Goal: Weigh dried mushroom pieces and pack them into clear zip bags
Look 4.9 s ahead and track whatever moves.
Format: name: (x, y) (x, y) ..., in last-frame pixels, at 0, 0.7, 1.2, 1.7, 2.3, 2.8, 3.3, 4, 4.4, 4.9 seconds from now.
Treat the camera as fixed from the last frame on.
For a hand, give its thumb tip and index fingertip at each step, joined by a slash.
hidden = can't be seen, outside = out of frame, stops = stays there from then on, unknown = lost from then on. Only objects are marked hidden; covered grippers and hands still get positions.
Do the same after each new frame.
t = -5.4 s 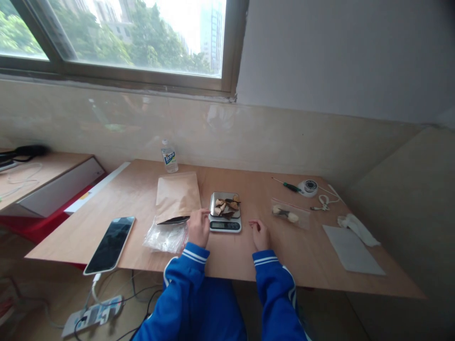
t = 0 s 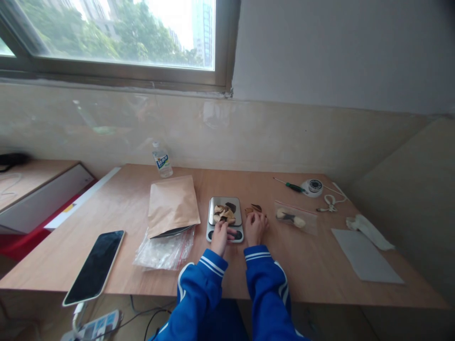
clear zip bag: hidden (164, 250) (164, 250) (164, 250) (164, 250) (164, 250) (164, 250) (164, 250) (164, 250) (159, 258)
dark dried mushroom piece: (257, 207) (257, 207) (257, 207) (256, 209) (269, 223) (264, 225) stops
left hand: (227, 221)/(227, 220) (176, 255)/(182, 254) (184, 260)/(189, 266) (185, 261)/(189, 266) (184, 261)/(189, 265) (185, 261)/(189, 266) (185, 261)/(189, 267) (182, 273)/(190, 275) (161, 256)/(161, 248) (161, 269)/(164, 268)
right hand: (253, 214)/(249, 215) (257, 215)/(253, 213) (254, 213)/(252, 209) (253, 213)/(251, 208) (256, 214)/(254, 209) (254, 214)/(251, 206) (244, 220)/(236, 217) (250, 217)/(243, 218) (255, 219)/(249, 221) (250, 245)/(241, 247)

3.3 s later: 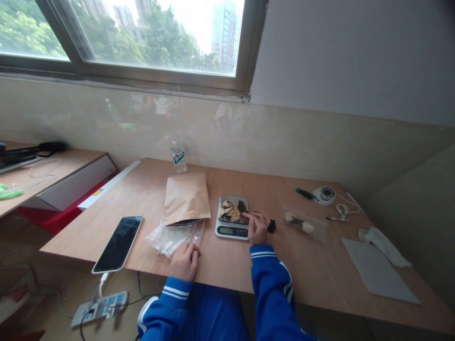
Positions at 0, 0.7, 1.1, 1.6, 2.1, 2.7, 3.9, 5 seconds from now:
clear zip bag: (178, 237) (178, 237) (178, 237) (173, 242) (190, 267) (190, 281) (210, 252) (205, 251)
large tan dried mushroom piece: (234, 214) (234, 214) (234, 214) (234, 214) (234, 214) (234, 214) (222, 235) hidden
left hand: (195, 249)/(197, 256) (192, 259)/(199, 263) (173, 243)/(173, 235) (175, 253)/(177, 252) (190, 278)/(191, 265) (182, 267)/(182, 281) (204, 245)/(208, 256) (202, 252)/(208, 251)
right hand: (252, 218)/(244, 215) (258, 216)/(251, 217) (263, 219)/(256, 220) (257, 242)/(248, 243) (195, 268)/(200, 271) (227, 249)/(223, 243) (213, 242)/(212, 225) (209, 243)/(204, 235)

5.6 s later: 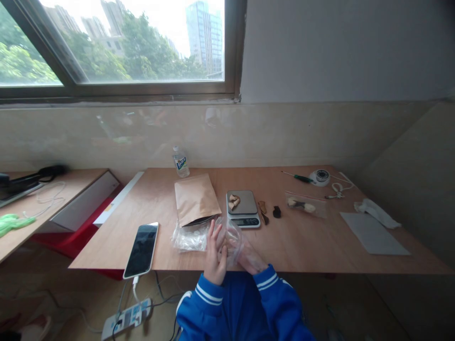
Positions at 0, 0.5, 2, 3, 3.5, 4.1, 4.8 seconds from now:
clear zip bag: (229, 242) (204, 245) (205, 240) stops
large tan dried mushroom piece: hidden (248, 212) (244, 203) (244, 203) (244, 203) (244, 203) hidden
left hand: (225, 245)/(221, 226) (197, 243)/(194, 232) (191, 248)/(196, 238) stops
right hand: (230, 240)/(225, 227) (245, 210)/(245, 203) (266, 209)/(264, 201) (268, 212)/(266, 208) (275, 218)/(274, 213) (268, 214)/(264, 205) (258, 206)/(254, 198)

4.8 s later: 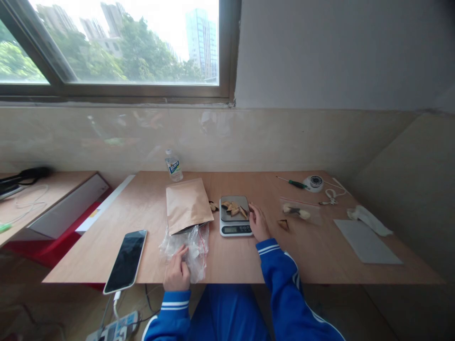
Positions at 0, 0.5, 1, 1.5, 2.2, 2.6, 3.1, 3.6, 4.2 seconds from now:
clear zip bag: (191, 256) (191, 256) (191, 256) (191, 256) (191, 256) (191, 256) (195, 250) (218, 246) (202, 252)
dark dried mushroom piece: (284, 224) (284, 224) (284, 224) (284, 224) (284, 224) (305, 234) stops
brown dried mushroom slice: (258, 221) (257, 223) (257, 223) (257, 223) (257, 223) (280, 227) (284, 229) stops
small pale dried mushroom pieces: (213, 207) (213, 207) (213, 206) (222, 191) (228, 202) stops
left hand: (180, 261)/(187, 249) (193, 238)/(195, 235) (197, 252)/(199, 244) (196, 252)/(199, 244) (197, 251)/(199, 244) (196, 253)/(197, 245) (210, 249)/(207, 234) (212, 247)/(208, 236) (193, 245)/(193, 233)
right hand: (252, 213)/(249, 205) (251, 202)/(249, 196) (216, 208)/(214, 205) (220, 194)/(221, 191) (260, 214)/(258, 209) (285, 228)/(283, 224) (290, 230)/(285, 225) (243, 239)/(242, 230) (243, 217)/(245, 208)

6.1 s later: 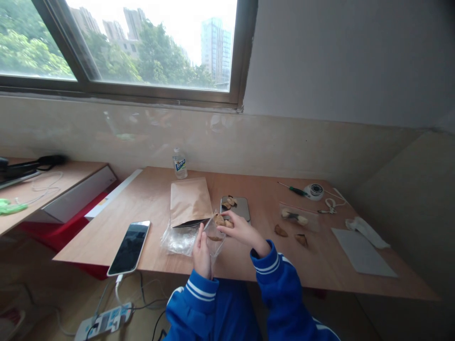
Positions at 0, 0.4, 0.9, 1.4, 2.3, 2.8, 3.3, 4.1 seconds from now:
clear zip bag: (213, 239) (213, 239) (215, 235) (215, 237) (216, 235) (226, 239) (227, 244) (230, 248)
bunch of dried mushroom pieces: (223, 222) (218, 229) (215, 233) (215, 234) (216, 230) (226, 239) (226, 246) (227, 246)
small pale dried mushroom pieces: (230, 203) (230, 203) (228, 204) (220, 209) hidden hidden hidden hidden
left hand: (203, 231)/(201, 223) (203, 230)/(201, 223) (201, 233)/(199, 226) (203, 232)/(200, 225) (200, 237)/(201, 227) (205, 236)/(206, 225) (210, 234)/(212, 235) (208, 242)/(209, 240)
right hand: (217, 229)/(219, 216) (213, 220)/(214, 212) (227, 207)/(224, 201) (219, 206)/(219, 204) (219, 245)/(229, 220) (246, 233)/(239, 229) (249, 230)/(244, 231) (254, 239)/(252, 240)

